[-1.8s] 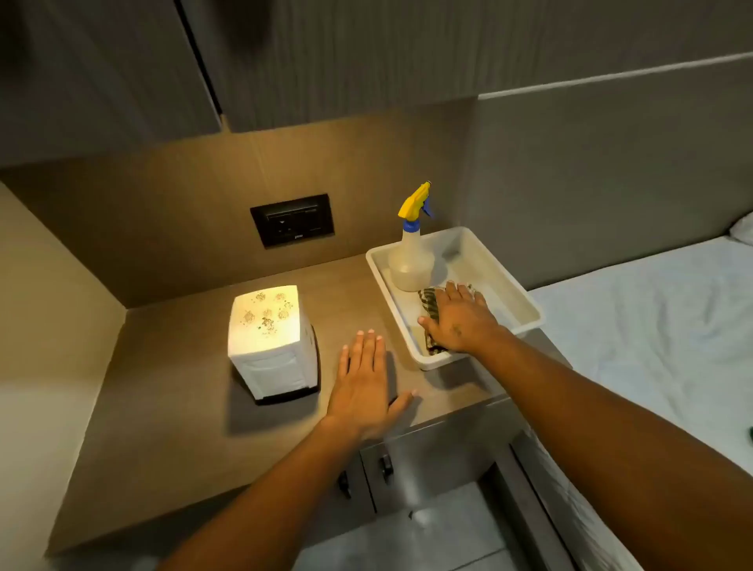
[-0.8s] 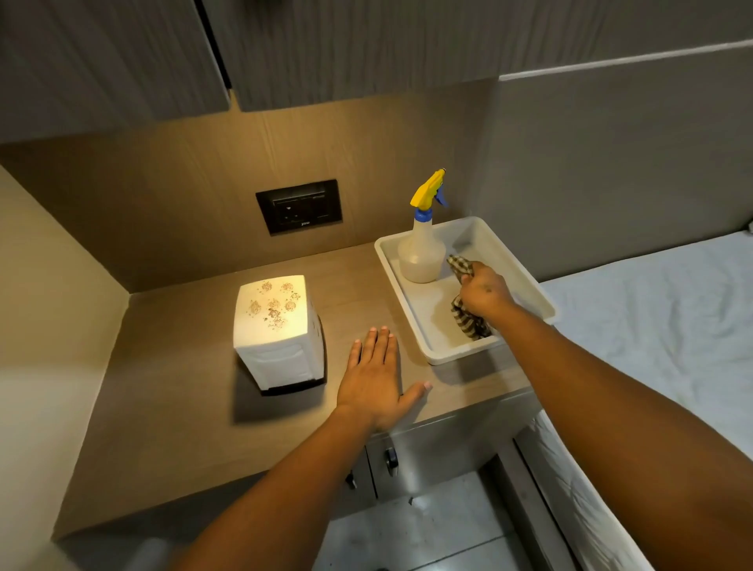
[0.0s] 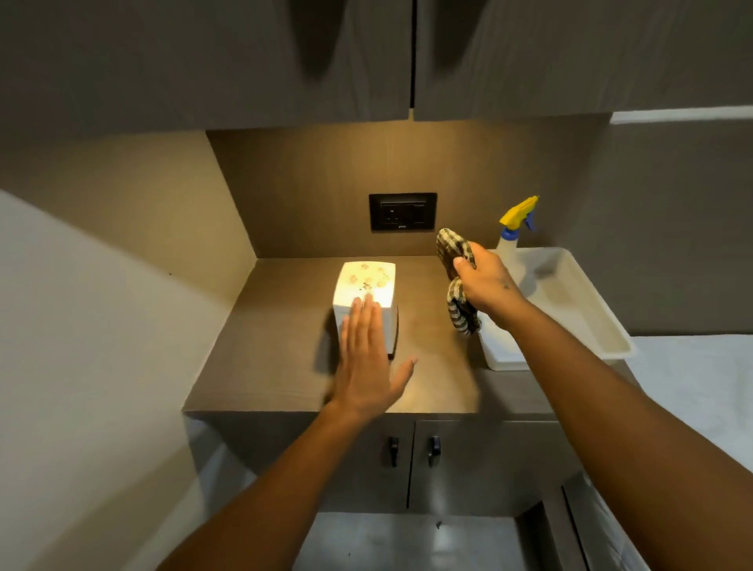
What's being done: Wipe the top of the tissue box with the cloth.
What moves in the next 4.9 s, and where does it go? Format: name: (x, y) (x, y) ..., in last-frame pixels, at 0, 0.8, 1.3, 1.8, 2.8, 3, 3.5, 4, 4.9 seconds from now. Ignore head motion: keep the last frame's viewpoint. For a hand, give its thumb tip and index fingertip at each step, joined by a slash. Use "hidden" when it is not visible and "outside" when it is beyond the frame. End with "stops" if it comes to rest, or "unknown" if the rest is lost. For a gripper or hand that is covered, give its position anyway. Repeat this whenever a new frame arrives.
checkered cloth: (458, 283) (372, 263) (364, 262) (366, 270) (363, 271) (370, 261) (365, 275) (370, 271) (360, 267)
left hand: (417, 357)/(377, 299) (398, 334)/(327, 298) (366, 322)/(349, 255) (365, 319)/(353, 258) (367, 318)/(356, 265) stops
right hand: (459, 257)/(456, 244) (366, 264)/(367, 246) (365, 267)/(364, 249) (369, 283)/(360, 264) (368, 279)/(359, 263) (350, 271)/(347, 258) (357, 294)/(345, 275) (354, 288)/(347, 269) (360, 282)/(352, 268)

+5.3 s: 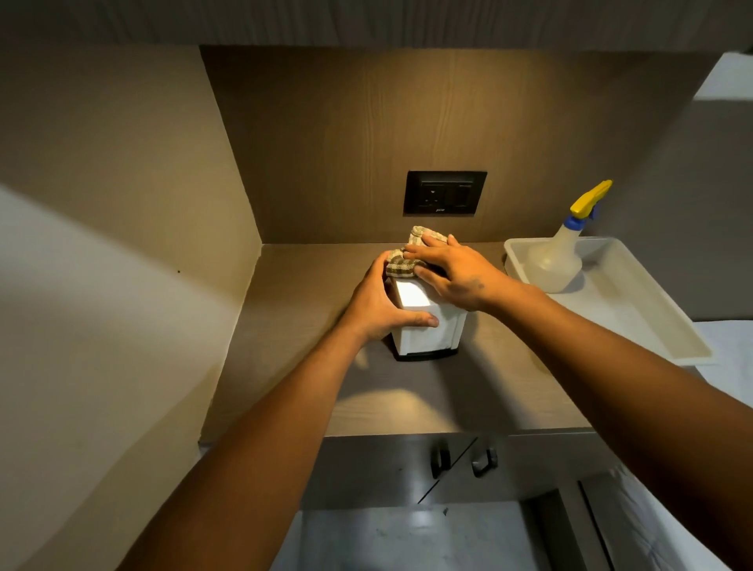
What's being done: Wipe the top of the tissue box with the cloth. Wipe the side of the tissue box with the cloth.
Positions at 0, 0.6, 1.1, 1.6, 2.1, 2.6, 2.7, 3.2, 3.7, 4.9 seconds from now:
checkered cloth: (419, 254) (426, 254) (491, 306) (488, 322) (456, 290) (457, 309) (453, 305) (455, 307) (452, 301) (455, 279)
left hand: (436, 323)/(401, 255) (439, 323)/(407, 258) (433, 325)/(414, 254) (481, 328)/(438, 239) (465, 333)/(444, 249) (467, 283)/(441, 239) (463, 280)/(440, 240) (455, 279)/(440, 241) stops
right hand: (414, 267)/(403, 248) (429, 268)/(415, 248) (522, 287)/(503, 277) (515, 312)/(501, 303) (467, 276)/(460, 262) (468, 299)/(455, 285) (469, 286)/(458, 275) (471, 298)/(452, 289) (466, 291)/(449, 288) (471, 255)/(451, 254)

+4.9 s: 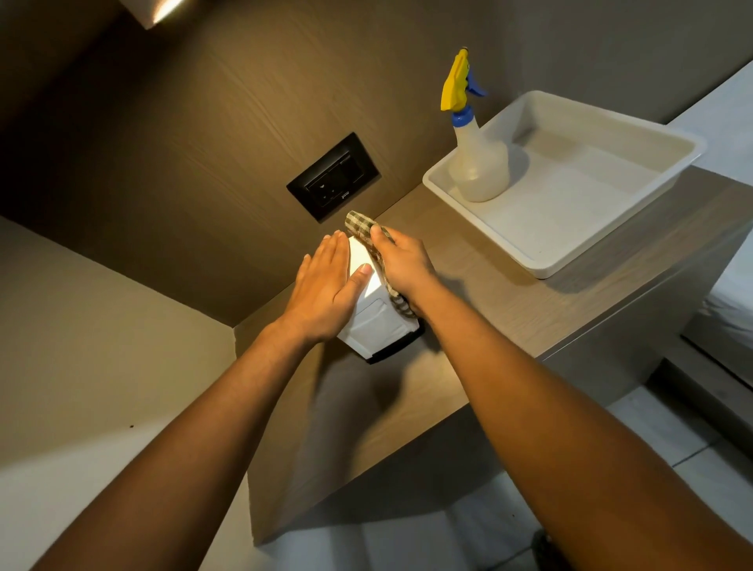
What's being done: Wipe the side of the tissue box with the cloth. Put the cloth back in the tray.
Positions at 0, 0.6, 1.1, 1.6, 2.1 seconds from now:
checkered cloth: (378, 259) (391, 286) (413, 267) (559, 170) (555, 195)
left hand: (367, 264)/(344, 232) (368, 266)/(345, 232) (366, 265)/(343, 232) (501, 275)/(464, 226) (525, 295)/(483, 262)
right hand: (374, 228)/(360, 238) (388, 255)/(377, 270) (427, 232)/(411, 254) (565, 120)/(553, 145) (515, 217)/(531, 189)

